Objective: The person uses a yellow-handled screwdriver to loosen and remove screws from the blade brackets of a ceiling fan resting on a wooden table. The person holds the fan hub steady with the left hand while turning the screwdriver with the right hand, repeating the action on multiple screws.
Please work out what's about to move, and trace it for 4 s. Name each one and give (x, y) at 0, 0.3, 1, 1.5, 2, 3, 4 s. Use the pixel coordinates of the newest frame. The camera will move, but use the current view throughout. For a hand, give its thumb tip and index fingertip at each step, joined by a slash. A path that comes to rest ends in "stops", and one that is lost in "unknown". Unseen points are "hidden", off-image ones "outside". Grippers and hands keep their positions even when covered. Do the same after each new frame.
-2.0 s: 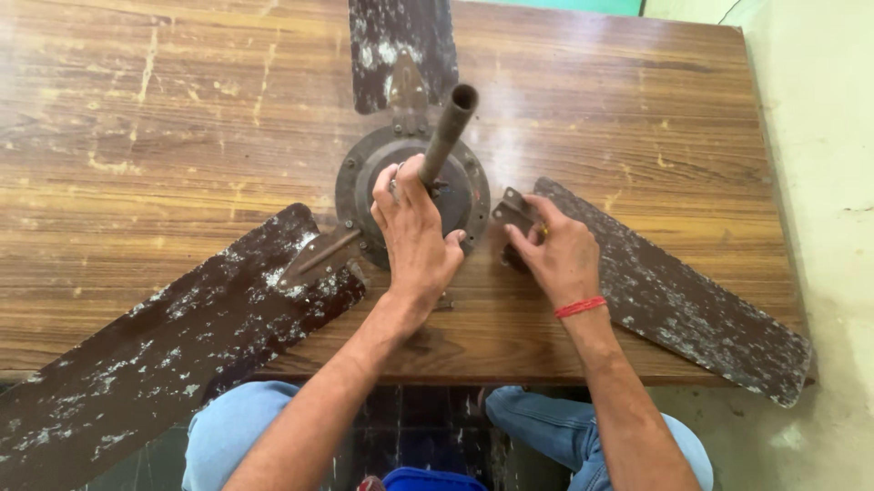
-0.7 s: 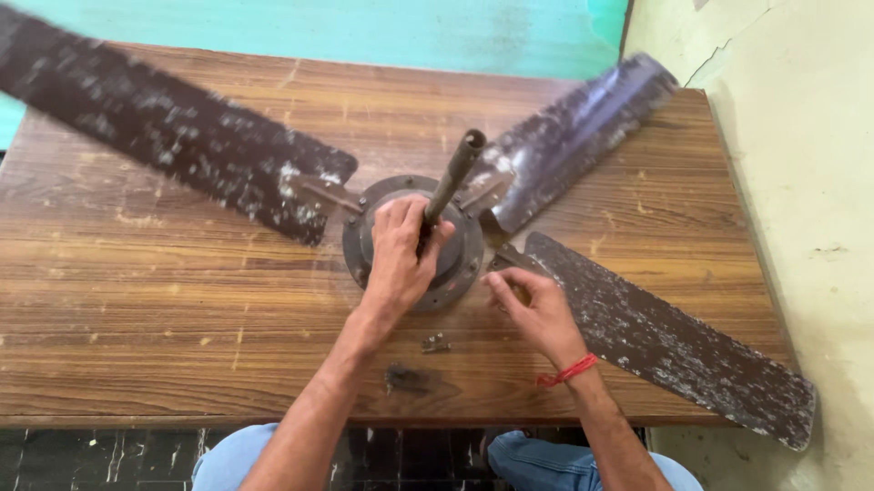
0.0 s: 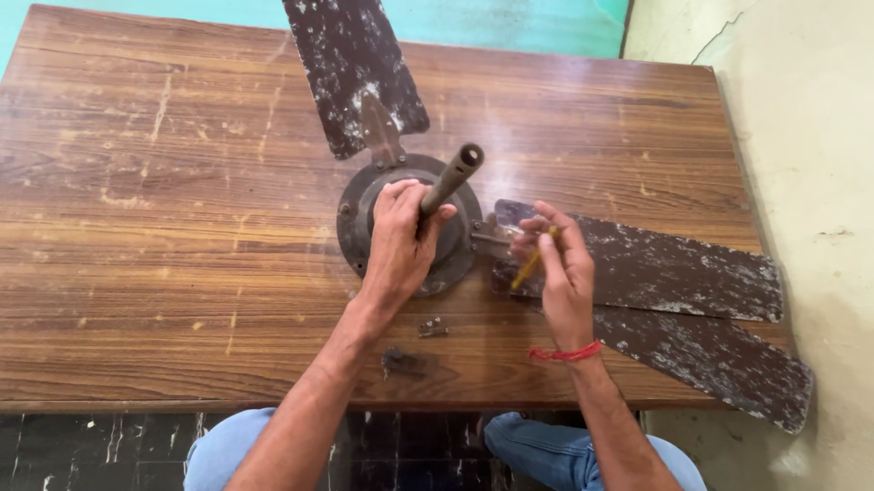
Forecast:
brown ceiling fan with downrod: (410, 225) (407, 226) (410, 242) stops
yellow-handled screwdriver: (531, 263) (523, 245) (514, 238) (503, 238) (499, 239) stops
small metal screw: (477, 224) (477, 224) (477, 224) (474, 242) (470, 243) (463, 247) (458, 247)
left hand: (455, 209)/(437, 204) (451, 212)/(432, 208) (459, 230)/(445, 223) (448, 249)/(441, 225) (447, 246)/(440, 231) (458, 248)/(455, 234) (458, 246)/(448, 243)
right hand: (547, 239)/(538, 209) (542, 232)/(538, 218) (528, 230)/(530, 219) (514, 232)/(519, 221) (509, 232)/(513, 219) (499, 243)/(487, 229) (504, 236)/(506, 217)

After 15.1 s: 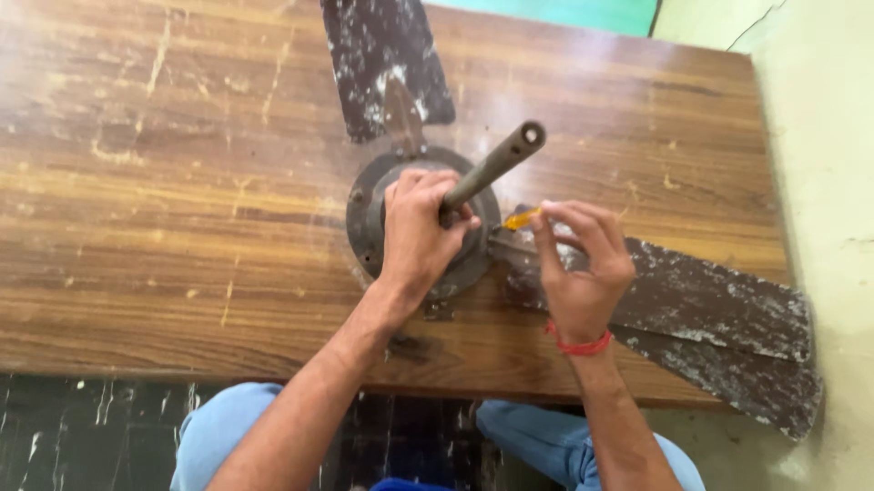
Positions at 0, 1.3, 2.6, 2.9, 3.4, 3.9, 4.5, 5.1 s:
yellow-handled screwdriver: (519, 220) (522, 222) hidden hidden hidden hidden hidden (537, 253)
right hand: (537, 219)/(546, 204) (539, 222)/(546, 207) (566, 213)/(548, 202) (497, 240)/(498, 222) (502, 248)/(498, 238) (465, 317)/(467, 310) (459, 317)/(464, 307) (545, 240)/(532, 216)

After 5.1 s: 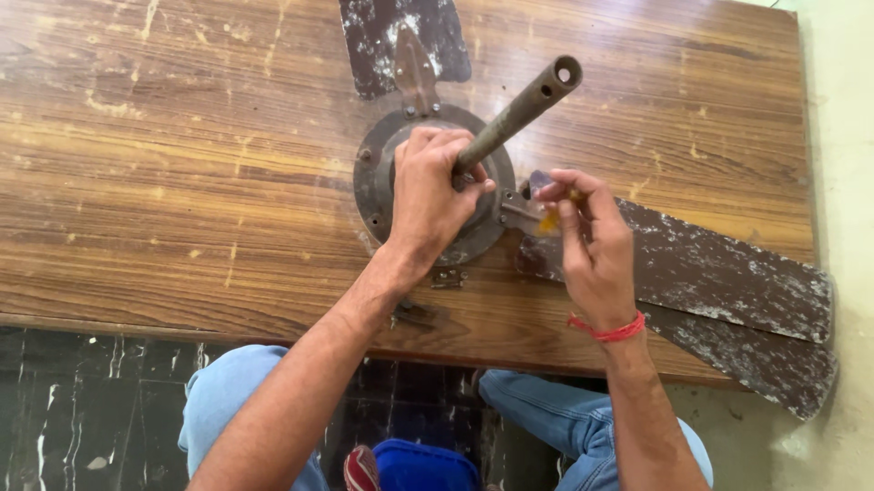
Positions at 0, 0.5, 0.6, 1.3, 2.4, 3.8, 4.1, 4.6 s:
yellow-handled screwdriver: (552, 218) (533, 208) (533, 208) (524, 211) stops
right hand: (561, 205)/(549, 179) (548, 202)/(546, 182) (548, 202)/(545, 182) (534, 206)/(524, 184) (532, 203)/(535, 180) (535, 201)/(549, 178) stops

